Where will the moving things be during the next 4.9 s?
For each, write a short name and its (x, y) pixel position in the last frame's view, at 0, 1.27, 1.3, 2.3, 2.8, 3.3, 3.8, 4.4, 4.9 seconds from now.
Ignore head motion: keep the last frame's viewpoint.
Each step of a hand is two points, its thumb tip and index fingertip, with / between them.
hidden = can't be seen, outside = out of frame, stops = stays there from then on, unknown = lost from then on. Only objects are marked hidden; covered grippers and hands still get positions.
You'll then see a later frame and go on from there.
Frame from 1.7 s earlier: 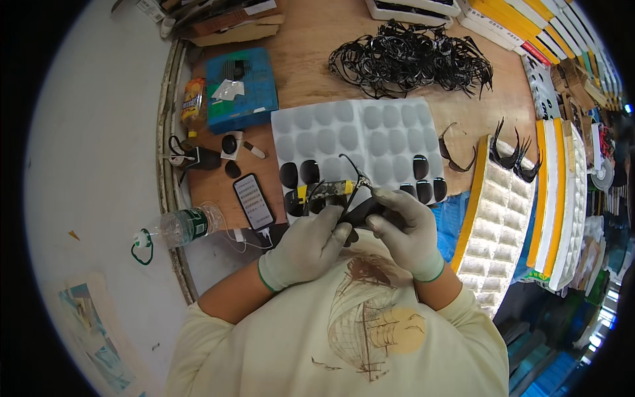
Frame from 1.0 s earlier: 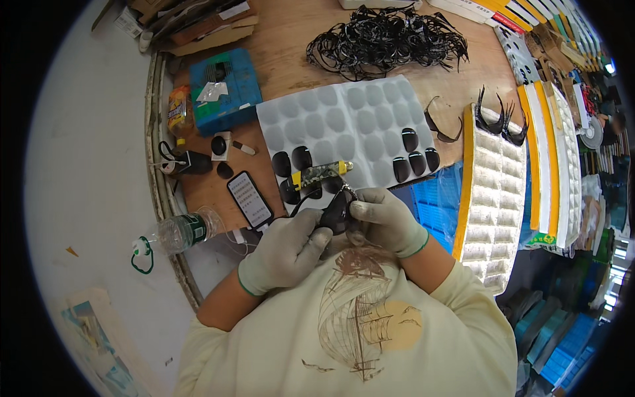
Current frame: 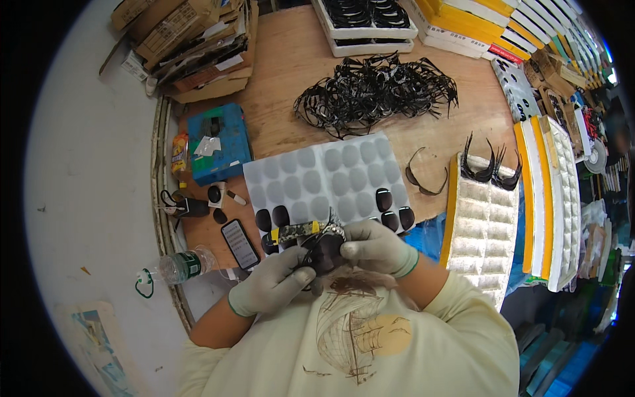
black sunglasses with patterned arms: (323, 250) (289, 251) (295, 245) (285, 256) (290, 257) (360, 230) (415, 183) stops
black sunglasses with patterned arms: hidden hidden hidden hidden hidden hidden (317, 99) (299, 136) (289, 188)
dark sunglass lens: (264, 219) (264, 219) (260, 218) (274, 260) (285, 267) (367, 234) hidden hidden hidden
left hand: (307, 267)/(315, 265) (265, 216)/(248, 211) (266, 218)/(251, 214) (269, 258)/(280, 248) (280, 268)/(285, 263) (354, 247)/(359, 231) (332, 104)/(329, 110) (303, 132)/(291, 117) (302, 207)/(282, 171)
right hand: (341, 246)/(325, 250) (319, 274)/(314, 260) (323, 273)/(316, 254) (299, 277)/(296, 274) (304, 284)/(304, 277) (361, 255)/(356, 237) (414, 188)/(415, 184) stops

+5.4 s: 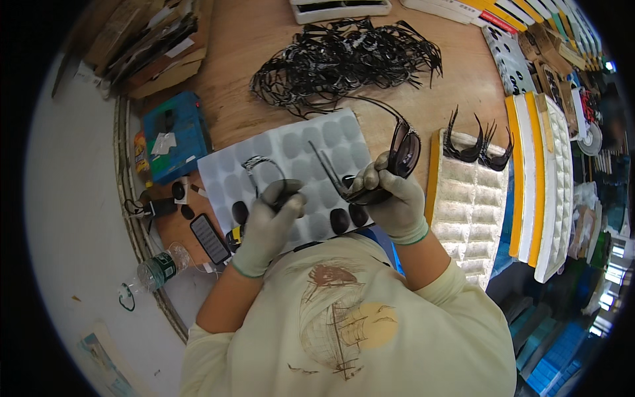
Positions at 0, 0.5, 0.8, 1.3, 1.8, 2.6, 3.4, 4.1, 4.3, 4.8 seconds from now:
black sunglasses with patterned arms: (369, 193) (329, 218) (331, 218) (367, 208) (372, 183) (323, 216) (394, 164) (401, 168) stops
black sunglasses with patterned arms: (399, 154) (358, 174) (364, 174) (400, 174) (375, 173) (317, 217) (397, 160) stops
black sunglasses with patterned arms: (272, 184) (278, 203) (282, 202) (304, 201) (279, 200) (258, 196) (271, 209) (235, 242) (267, 250) (259, 284)
dark sunglass lens: (349, 183) (349, 183) (349, 183) (349, 183) (349, 183) (349, 183) (349, 183) (311, 229) (270, 258) (257, 291)
left hand: (293, 199)/(298, 187) (292, 198)/(305, 199) (297, 205)/(316, 207) (324, 213)/(331, 208) (318, 208)/(314, 204) (301, 229)/(305, 173) (307, 217)/(304, 196) (241, 269)/(247, 256) (266, 273)/(267, 253) (253, 306)/(264, 292)
right hand: (386, 177)/(381, 163) (359, 193)/(352, 178) (367, 191)/(362, 176) (399, 209)/(392, 208) (364, 209)/(364, 202) (322, 263)/(323, 240) (380, 167)/(393, 163) (313, 236)/(310, 217) (282, 262)/(279, 239) (273, 286)/(265, 281)

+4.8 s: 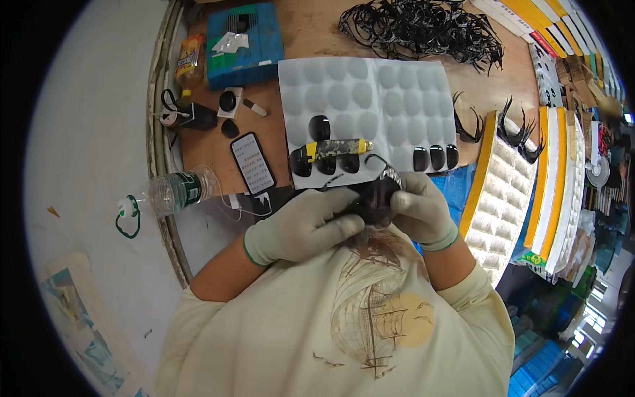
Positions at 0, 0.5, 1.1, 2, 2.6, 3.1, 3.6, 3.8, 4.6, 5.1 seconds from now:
black sunglasses with patterned arms: (369, 197) (362, 205) (367, 198) (422, 174) (357, 179) (374, 198) (415, 139) (432, 139) (363, 176) (379, 189)
dark sunglass lens: (376, 200) (366, 210) (372, 200) (431, 173) (358, 182) hidden hidden hidden hidden hidden
dark sunglass lens: (319, 128) (319, 128) (319, 128) (319, 128) (319, 128) (319, 128) (312, 129) (352, 121) (363, 182) (385, 207)
left hand: (360, 223)/(366, 211) (344, 226)/(349, 223) (350, 218)/(348, 217) (408, 193)/(399, 202) (359, 206)/(343, 180) (367, 222)/(368, 196) (317, 128)/(296, 122) (342, 117)/(336, 116) (346, 177)/(360, 161) (370, 211)/(370, 198)
right hand: (396, 195)/(375, 195) (386, 199)/(367, 203) (388, 190)/(367, 202) (442, 179)/(428, 190) (369, 199)/(372, 205) (380, 218)/(387, 180) (430, 189)/(425, 130) (429, 174)/(421, 138) (384, 202)/(369, 197) (388, 229)/(386, 218)

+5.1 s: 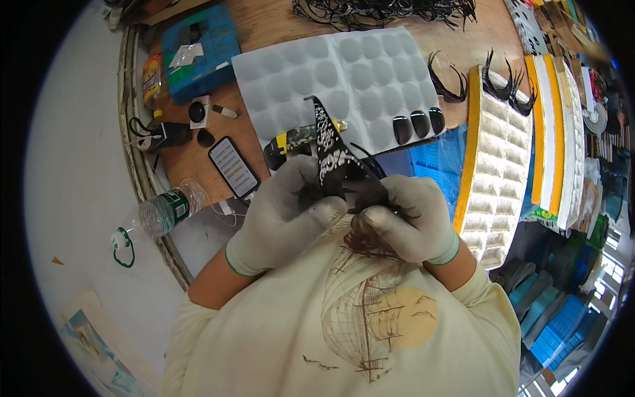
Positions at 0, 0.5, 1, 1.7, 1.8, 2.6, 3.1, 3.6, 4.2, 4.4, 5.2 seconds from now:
black sunglasses with patterned arms: (449, 91) (449, 91) (449, 91) (449, 91) (449, 91) (441, 88) (477, 133) (471, 108) (494, 98) (505, 107) (505, 107)
black sunglasses with patterned arms: (449, 87) (449, 87) (449, 87) (449, 87) (449, 87) (441, 85) (477, 127) (473, 104) (494, 95) (505, 103) (505, 103)
black sunglasses with patterned arms: (347, 174) (367, 174) (421, 122) (423, 101) (424, 102) (431, 95) (467, 146) (466, 114) (492, 103) (504, 112) (504, 112)
yellow camouflage utility knife: (303, 137) (303, 137) (303, 137) (303, 137) (303, 137) (303, 137) (303, 137) (303, 137) (303, 137) (311, 134) (303, 113)
dark sunglass lens: (359, 192) (379, 176) hidden hidden hidden hidden hidden hidden hidden hidden hidden
left hand: (337, 201)/(338, 186) (368, 193)/(372, 185) (417, 141)/(408, 109) (413, 154)/(401, 142) (411, 155)/(399, 144) (428, 131)/(416, 123) (450, 78)/(444, 101) (431, 101)/(420, 116) (363, 153)/(360, 143) (306, 154)/(303, 134) (299, 122)/(289, 105)
right hand: (365, 215)/(363, 204) (383, 208)/(390, 202) (445, 132)/(441, 114) (431, 101)/(431, 91) (433, 102)/(430, 91) (445, 102)/(445, 93) (488, 162)/(489, 141) (478, 116)/(477, 112) (486, 122)/(488, 105) (446, 121)/(448, 105) (447, 142)/(451, 131)

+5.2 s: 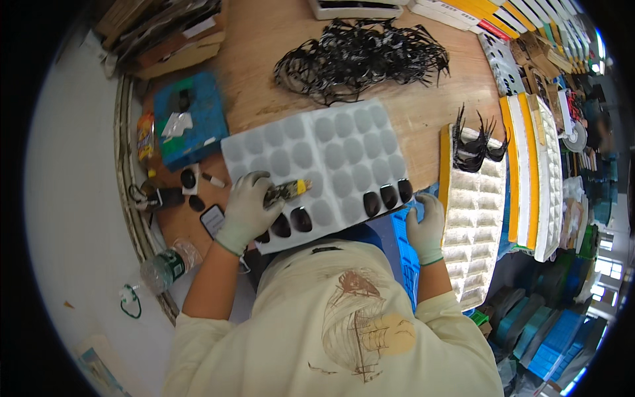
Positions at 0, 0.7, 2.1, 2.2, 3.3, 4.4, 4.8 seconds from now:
black sunglasses with patterned arms: hidden hidden (253, 240) (251, 240) (376, 218) (337, 305) (331, 272)
dark sunglass lens: (405, 191) (405, 191) (387, 193) (370, 202) (379, 219) (340, 310) (337, 272)
left hand: (278, 201)/(269, 184) (268, 76)/(258, 78) (258, 267)/(256, 256) (254, 268)/(253, 257) (375, 237)/(372, 234) (331, 336)/(334, 315) (319, 297)/(320, 261)
right hand: (414, 207)/(418, 197) (393, 64)/(408, 55) (387, 204)/(387, 194) (373, 213)/(374, 198) (403, 209)/(381, 216) (338, 325)/(336, 314) (341, 287)/(344, 262)

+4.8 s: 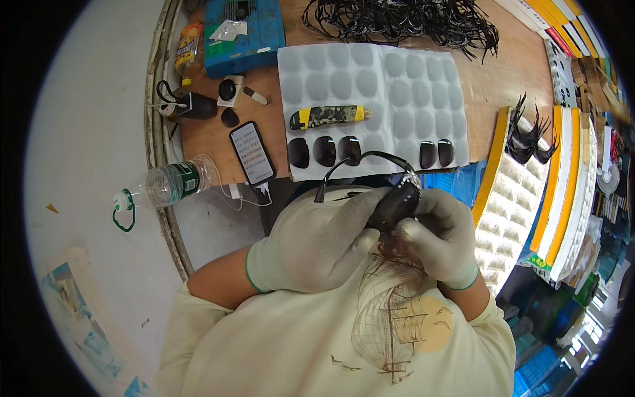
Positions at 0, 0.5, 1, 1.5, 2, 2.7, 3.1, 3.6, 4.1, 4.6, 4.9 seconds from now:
black sunglasses with patterned arms: (391, 203) (433, 190) (474, 155) (395, 183) (375, 206) (389, 180) (448, 131) (473, 126) (479, 126) stops
black sunglasses with patterned arms: hidden hidden hidden hidden hidden hidden hidden (298, 21) (328, 68) (359, 163) (345, 187)
dark sunglass lens: (349, 151) (349, 151) (353, 150) (388, 183) (375, 208) (387, 186) hidden hidden hidden hidden hidden
dark sunglass lens: (446, 152) (446, 152) (446, 152) (446, 152) (446, 152) (446, 152) (446, 152) (446, 152) (442, 150) (370, 175) (350, 198)
left hand: (373, 232)/(384, 186) (363, 151)/(348, 141) (361, 161)/(349, 149) (372, 184)/(384, 173) (358, 213)/(355, 201) (367, 204)/(365, 200) (397, 123)/(399, 108) (301, 23)/(286, 22) (344, 101)/(329, 71) (344, 193)/(346, 180) (332, 227)/(339, 210)
right hand: (397, 226)/(404, 199) (451, 228)/(434, 202) (461, 202)/(468, 163) (406, 214)/(389, 208) (386, 244)/(376, 227) (380, 215)/(391, 210) (451, 176)/(446, 150) (465, 137)/(468, 127) (439, 157)/(448, 147) (383, 187)/(386, 153) (372, 194)/(352, 187)

